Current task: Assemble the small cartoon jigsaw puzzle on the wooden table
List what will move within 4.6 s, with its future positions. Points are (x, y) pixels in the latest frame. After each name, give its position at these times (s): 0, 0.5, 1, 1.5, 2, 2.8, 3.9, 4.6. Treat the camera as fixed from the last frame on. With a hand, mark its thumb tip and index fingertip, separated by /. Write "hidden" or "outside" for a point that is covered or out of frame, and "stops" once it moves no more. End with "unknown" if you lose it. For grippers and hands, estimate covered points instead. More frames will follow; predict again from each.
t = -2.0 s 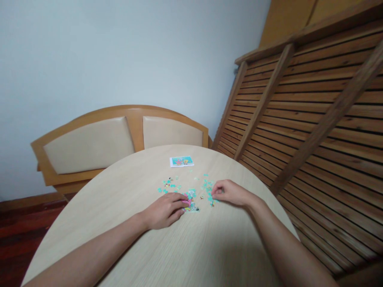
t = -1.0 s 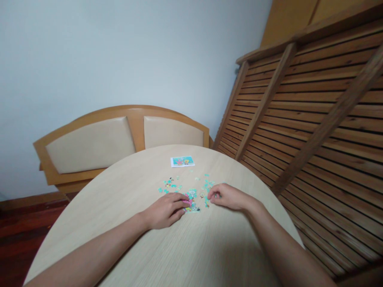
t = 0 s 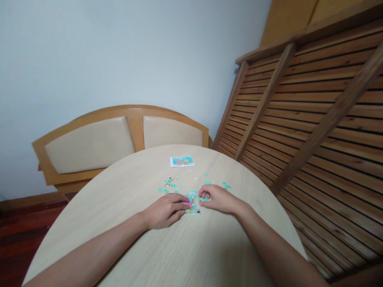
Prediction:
right hand: (202, 205)/(199, 199) (198, 204)/(197, 199) (197, 200)/(196, 199) (196, 197)/(195, 197) (197, 196)/(195, 198) (198, 200)/(196, 202) (200, 202)/(196, 203) (207, 193)/(206, 194)

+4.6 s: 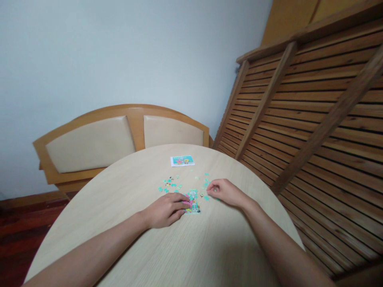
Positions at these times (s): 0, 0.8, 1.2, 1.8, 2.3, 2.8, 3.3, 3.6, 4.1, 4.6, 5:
yellow puzzle piece with dark mark: (202, 195) (203, 199) (202, 203) stops
yellow patterned puzzle piece: (168, 183) (168, 183) (168, 183) (168, 183) (168, 183) (169, 186) (171, 189) (172, 191) (172, 196) (172, 199) (172, 199)
left hand: (184, 212)/(194, 208) (184, 211)/(193, 208) (184, 210)/(193, 208) (184, 211)/(193, 208) (183, 212)/(193, 208) (179, 202)/(185, 199) (170, 193)/(172, 187) (169, 197)/(174, 191) (170, 197)/(174, 196) stops
right hand: (208, 192)/(207, 193) (204, 203)/(202, 199) (202, 205)/(201, 200) (202, 204)/(201, 200) (215, 184)/(212, 184) stops

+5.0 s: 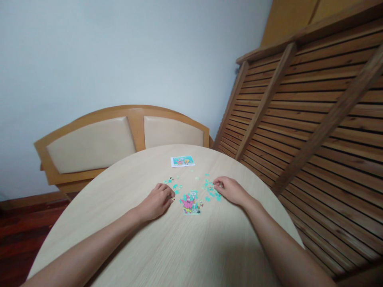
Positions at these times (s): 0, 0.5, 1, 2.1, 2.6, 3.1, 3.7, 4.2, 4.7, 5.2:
yellow patterned puzzle piece: (173, 199) (176, 199) (189, 197) (200, 199) (203, 204) stops
left hand: (172, 199)/(174, 198) (175, 199)/(177, 200) (188, 196)/(187, 199) (189, 215)/(196, 212) stops
right hand: (216, 186)/(214, 185) (214, 186)/(212, 185) (192, 198)/(190, 198) (204, 198)/(202, 202) (204, 202)/(204, 203) (202, 206)/(202, 204) stops

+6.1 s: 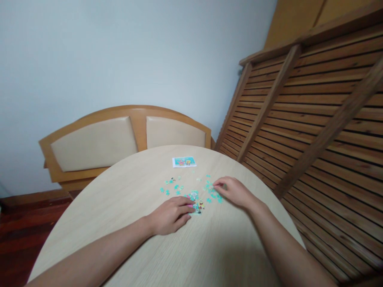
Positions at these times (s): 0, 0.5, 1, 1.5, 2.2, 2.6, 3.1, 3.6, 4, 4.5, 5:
yellow-green puzzle piece: hidden (224, 196) (223, 196) (222, 197) (222, 196) (209, 200) (205, 201) stops
right hand: (215, 187)/(213, 188) (226, 186)/(224, 188) (224, 197)/(223, 195) (225, 199)/(222, 196) (225, 201)/(221, 197) (211, 199)/(209, 199) (207, 198)/(204, 201) (207, 200)/(204, 201) (206, 200)/(205, 202) (206, 202)/(205, 201) (210, 192)/(209, 193)

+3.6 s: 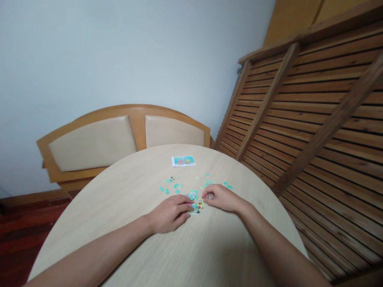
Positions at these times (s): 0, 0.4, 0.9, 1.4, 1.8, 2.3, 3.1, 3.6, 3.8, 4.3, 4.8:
teal puzzle piece: (229, 187) (229, 187) (229, 187) (229, 187) (229, 187) (224, 188) (218, 190) (204, 188) (200, 193) (196, 196) (196, 197)
right hand: (206, 200)/(202, 201) (205, 199)/(204, 201) (205, 201)/(204, 201) (208, 192)/(207, 193) (225, 185)/(225, 187) (225, 189)/(223, 188) (220, 195)/(217, 192) (203, 192)/(204, 190) (199, 194)/(201, 194) (197, 197)/(195, 199) (197, 198)/(194, 199)

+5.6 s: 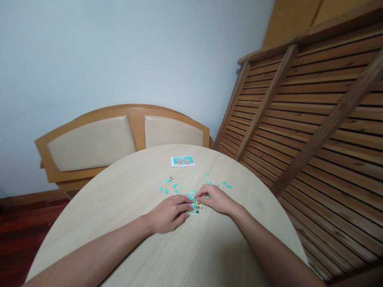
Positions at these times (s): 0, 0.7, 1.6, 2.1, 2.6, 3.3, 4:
right hand: (197, 199)/(195, 201) (197, 200)/(195, 202) (201, 199)/(199, 200) (200, 202)/(198, 202) (199, 202)/(197, 202) (207, 189)/(204, 191) (215, 185)/(216, 185)

